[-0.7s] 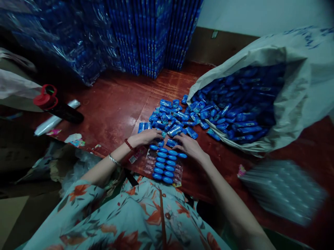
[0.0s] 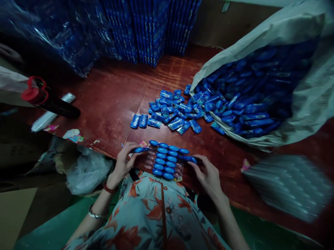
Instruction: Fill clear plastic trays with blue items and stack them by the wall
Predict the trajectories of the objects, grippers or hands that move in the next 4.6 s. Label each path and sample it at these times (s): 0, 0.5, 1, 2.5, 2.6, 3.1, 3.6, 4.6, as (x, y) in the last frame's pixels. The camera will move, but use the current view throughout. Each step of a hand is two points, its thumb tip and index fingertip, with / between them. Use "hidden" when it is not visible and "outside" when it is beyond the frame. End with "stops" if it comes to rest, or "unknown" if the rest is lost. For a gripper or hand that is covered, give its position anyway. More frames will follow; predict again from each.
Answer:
clear plastic tray: (164, 163) (164, 163) (164, 163) (164, 163) (164, 163) (164, 156) (160, 142) (159, 142)
blue oval packet: (154, 143) (154, 143) (154, 143) (154, 143) (154, 143) (152, 136) (147, 126) (148, 125)
blue oval packet: (184, 151) (184, 151) (184, 151) (184, 151) (184, 151) (182, 144) (177, 130) (176, 131)
blue oval packet: (139, 149) (150, 148) (149, 149) (153, 146) (153, 146) (151, 141) (147, 131) (147, 129)
blue oval packet: (188, 159) (183, 156) (180, 153) (183, 155) (183, 155) (181, 148) (176, 134) (175, 135)
blue oval packet: (135, 121) (135, 121) (135, 121) (136, 149) (139, 152) (148, 147) (145, 136) (146, 134)
blue oval packet: hidden hidden hidden (182, 161) (182, 160) (182, 153) (175, 140) (175, 139)
blue oval packet: (143, 121) (143, 121) (143, 121) (143, 121) (143, 121) (143, 121) (143, 121) (142, 114)
blue oval packet: hidden hidden hidden hidden hidden (157, 119) (157, 119) (154, 110)
left hand: (138, 151)/(139, 147) (148, 154)/(155, 150) (147, 155)/(155, 148) (134, 151)/(135, 146) (137, 155)/(138, 148) (139, 153)/(149, 146) (144, 141)/(149, 138) (142, 120)/(147, 112)
right hand: (192, 163)/(192, 158) (187, 162)/(178, 155) (184, 157)/(178, 149) (190, 169)/(180, 160) (189, 168)/(178, 160) (183, 159)/(174, 154) (176, 144)/(172, 140) (158, 114)/(156, 108)

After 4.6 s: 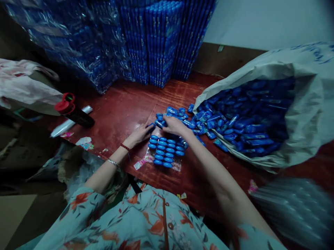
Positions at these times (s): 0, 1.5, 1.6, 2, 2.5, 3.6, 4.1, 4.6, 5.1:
blue oval packet: (181, 144) (180, 146) (180, 146) (181, 146) (181, 147) (181, 152) stops
blue oval packet: (180, 149) (180, 150) (180, 151) (180, 151) (180, 152) stops
blue oval packet: (180, 153) (180, 156) (179, 156) (179, 156) (178, 157) stops
blue oval packet: (150, 126) (149, 153) (150, 154) (150, 152) (150, 151) (151, 149) (149, 153) stops
blue oval packet: (161, 124) (179, 161) (178, 161) (178, 161) (177, 161) stops
blue oval packet: hidden (160, 124) (160, 124) (160, 124) (161, 123) (147, 152) (147, 157) stops
blue oval packet: hidden hidden hidden (181, 138) (183, 138) (177, 173) (175, 169) stops
left hand: (149, 133)/(154, 125) (147, 156)/(153, 155) (148, 157)/(154, 157) (145, 147)/(151, 141) (168, 126)/(164, 121) (144, 160)/(152, 155) (144, 164)/(152, 159) (144, 165)/(151, 162) (176, 138)/(174, 131)
right hand: (165, 128)/(163, 122) (186, 165)/(175, 159) (186, 164)/(176, 159) (190, 156)/(186, 148) (178, 138)/(186, 133) (181, 181)/(179, 175) (179, 173)/(173, 170) (179, 172)/(172, 168) (197, 143)/(203, 142)

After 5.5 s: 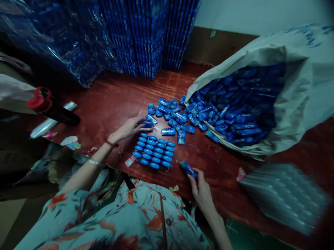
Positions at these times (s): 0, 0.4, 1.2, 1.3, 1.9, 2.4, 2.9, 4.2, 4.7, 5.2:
clear plastic tray: (153, 153) (153, 153) (153, 153) (153, 153) (153, 153) (153, 153) (153, 149) (137, 135) (141, 114) (146, 85)
blue oval packet: (147, 125) (120, 160) (128, 162) (128, 162) (129, 164) (133, 160) (133, 156) hidden hidden hidden
blue oval packet: (188, 169) (170, 170) (172, 174) (172, 173) (172, 175) (165, 169) (162, 166) hidden hidden hidden
left hand: (145, 125)/(147, 123) (117, 161)/(120, 156) (122, 164)/(131, 160) (126, 164)/(129, 160) (125, 163)/(122, 156) (128, 170)/(137, 164) (130, 164)/(141, 160) (127, 133)/(126, 124) unknown
right hand: (189, 174)/(189, 168) (174, 171)/(175, 166) (176, 175)/(181, 171) (177, 176)/(181, 171) (176, 177)/(180, 171) (172, 175)/(164, 168) (165, 170)/(160, 163) (138, 137)/(134, 125) unknown

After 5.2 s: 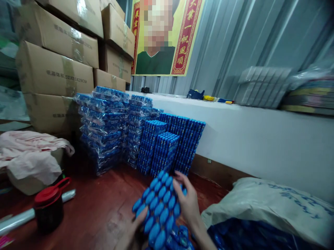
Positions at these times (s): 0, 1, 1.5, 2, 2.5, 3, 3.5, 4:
clear plastic tray: (158, 207) (171, 126) stops
left hand: (155, 214)/(154, 199) (153, 184)/(156, 177) outside outside/(144, 238) (194, 246)/(192, 231) outside outside outside
right hand: (174, 179)/(173, 171) (173, 156)/(179, 148) outside/(161, 233) outside outside outside unknown

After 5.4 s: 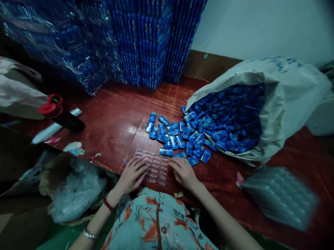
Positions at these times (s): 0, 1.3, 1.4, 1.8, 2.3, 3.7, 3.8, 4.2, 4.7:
blue oval packet: hidden (144, 157) (143, 157) (149, 158) (148, 158) (151, 148) stops
blue oval packet: (166, 151) (167, 157) (163, 158) (158, 157) (158, 157) (160, 150) stops
blue oval packet: (153, 133) (153, 133) (153, 133) (153, 133) (153, 133) (136, 143) (135, 153) (150, 155) (150, 154)
blue oval packet: hidden hidden hidden hidden hidden (178, 160) (171, 163) (160, 157) (160, 156)
left hand: (144, 173)/(150, 167) (146, 165)/(147, 153) (144, 165)/(145, 154) (145, 160)/(147, 158) (141, 160)/(146, 162) (135, 144)/(136, 142) (134, 155)/(134, 152) (143, 159)/(151, 154) (150, 159)/(154, 157)
right hand: (174, 167)/(166, 164) (170, 160)/(170, 155) (167, 161)/(164, 156) (166, 161)/(160, 157) (164, 159)/(158, 157) (178, 162)/(179, 158) (175, 166)/(174, 162) (164, 160)/(158, 156) (161, 160)/(155, 153)

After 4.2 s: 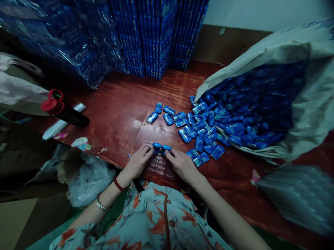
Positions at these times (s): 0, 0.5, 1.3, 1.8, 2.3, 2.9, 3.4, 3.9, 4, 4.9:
blue oval packet: (152, 118) (152, 118) (153, 114) (134, 148) (152, 154) (157, 153) stops
blue oval packet: (185, 135) (185, 135) (184, 136) (173, 161) (164, 155) (167, 153) stops
blue oval packet: hidden hidden hidden (190, 155) (190, 155) (190, 155) (193, 155) (190, 166) (177, 163) (155, 158)
blue oval packet: (201, 159) (201, 159) (201, 159) (201, 159) (201, 159) (201, 159) (202, 160) (204, 167) (189, 166) (165, 160)
left hand: (148, 155)/(156, 149) (155, 154)/(160, 152) (155, 118)/(155, 110) (136, 150)/(136, 147) (147, 158)/(156, 152) (152, 158)/(160, 152) (190, 159)/(194, 151) (180, 171)/(191, 166) (166, 171)/(178, 162) (149, 167)/(156, 161)
right hand: (170, 156)/(164, 152) (166, 156)/(160, 149) (184, 139)/(189, 136) (180, 164)/(178, 157) (167, 158)/(162, 156) (172, 162)/(166, 154) (200, 159)/(203, 154) (200, 169)/(202, 162) (188, 169)/(189, 161) (168, 162)/(162, 159)

